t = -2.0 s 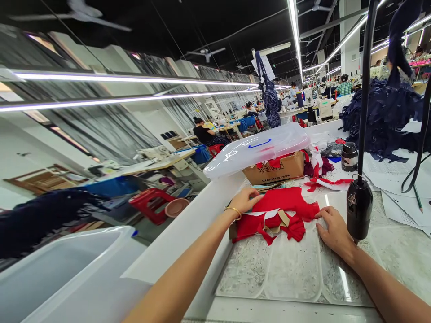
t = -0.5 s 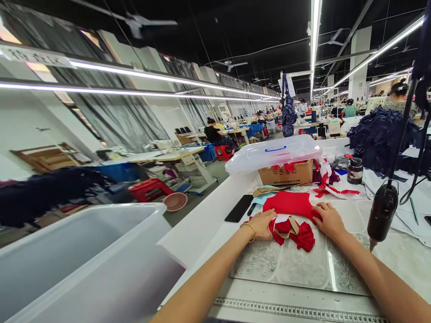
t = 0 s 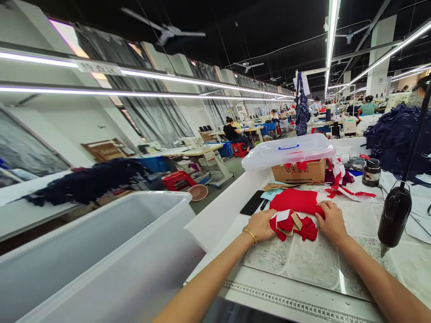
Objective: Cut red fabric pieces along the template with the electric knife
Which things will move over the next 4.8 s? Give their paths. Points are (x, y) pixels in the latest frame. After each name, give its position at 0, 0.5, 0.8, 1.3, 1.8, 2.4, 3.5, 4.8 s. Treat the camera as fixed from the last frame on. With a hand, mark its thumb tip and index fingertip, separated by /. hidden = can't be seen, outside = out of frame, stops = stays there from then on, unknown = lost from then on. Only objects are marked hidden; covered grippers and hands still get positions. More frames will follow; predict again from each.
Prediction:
bundle of red fabric pieces: (295, 225) (299, 251) (304, 256) (306, 258) (310, 275) (317, 231) (311, 227) (275, 245)
brown cardboard template: (296, 221) (287, 252) (291, 258) (297, 282) outside (334, 228) hidden (260, 212)
white tie strip with tag: (283, 216) (297, 225) (299, 230) (301, 243) (311, 240) (311, 233) (340, 209) (329, 223)
left hand: (279, 232)/(281, 217) (288, 225)/(306, 233) (289, 222)/(316, 235) (308, 275)/(314, 237) (321, 280)/(317, 252) (311, 259)/(303, 232) (306, 224)/(315, 212) (275, 246)/(287, 244)
right hand: (318, 212)/(315, 205) (304, 222)/(300, 223) (307, 231)/(297, 228) (312, 240)/(304, 241) (317, 261)/(317, 262) (311, 291)/(312, 277) (345, 213)/(360, 222) (323, 218)/(326, 229)

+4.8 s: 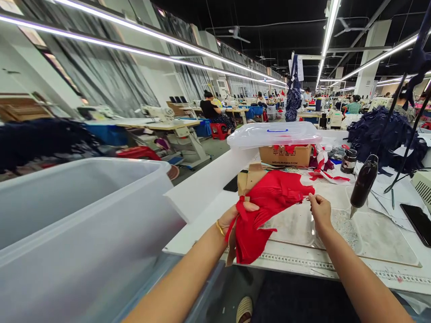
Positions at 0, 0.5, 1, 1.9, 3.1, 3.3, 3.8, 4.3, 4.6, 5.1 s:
bundle of red fabric pieces: (259, 214) (250, 203) (258, 208) (270, 215) (275, 202) (271, 205) stops
brown cardboard template: (248, 182) (232, 175) (244, 185) (263, 202) (278, 196) (262, 208) (262, 208) (262, 208) (262, 208) (270, 204)
white tie strip with tag: (309, 198) (309, 200) (305, 177) (316, 211) (271, 259) (259, 263) (252, 302) hidden hidden hidden
left hand: (262, 210)/(272, 210) (250, 205)/(258, 195) unknown
right hand: (304, 193)/(306, 202) (306, 187)/(307, 193) (302, 173)/(302, 177) (314, 212)/(312, 207) (269, 264)/(266, 263) (255, 271)/(254, 265) (273, 308)/(265, 287) (277, 309)/(270, 301) (283, 255)/(278, 255) (294, 207)/(292, 199)

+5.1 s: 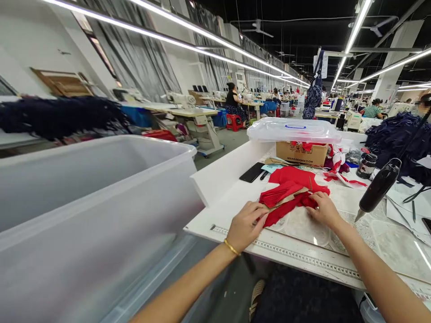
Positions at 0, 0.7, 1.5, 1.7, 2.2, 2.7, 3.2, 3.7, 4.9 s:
bundle of red fabric pieces: (286, 201) (286, 205) (296, 207) (297, 208) (305, 206) (312, 205) (307, 205) (310, 205) (302, 205)
brown cardboard template: (286, 199) (288, 193) (300, 175) (299, 158) (319, 145) (339, 159) (319, 159) (343, 156) (290, 156)
left hand: (270, 216)/(272, 216) (266, 199)/(273, 199) (278, 172)/(275, 175) (283, 161)/(275, 164) (305, 149)/(292, 154) (325, 165)/(310, 169) (305, 158)/(293, 159) (325, 164)/(311, 167) (279, 151)/(280, 149)
right hand: (308, 206)/(307, 197) (305, 205)/(303, 195) (330, 224)/(316, 215) (328, 225)/(315, 216) (320, 226)/(320, 203) (331, 211)/(325, 211) (333, 211)/(327, 216) (330, 215)/(329, 217) (333, 212)/(325, 214)

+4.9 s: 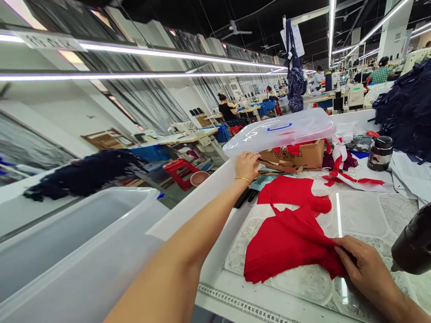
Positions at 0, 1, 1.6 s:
bundle of red fabric pieces: (290, 243) (299, 243) (324, 248)
brown cardboard template: (276, 166) (269, 180) (269, 180)
left hand: (263, 163)/(264, 159) (277, 252)/(278, 248) (303, 255)/(312, 244)
right hand: (337, 246)/(327, 245) (347, 261)/(324, 245) (382, 273)/(356, 258)

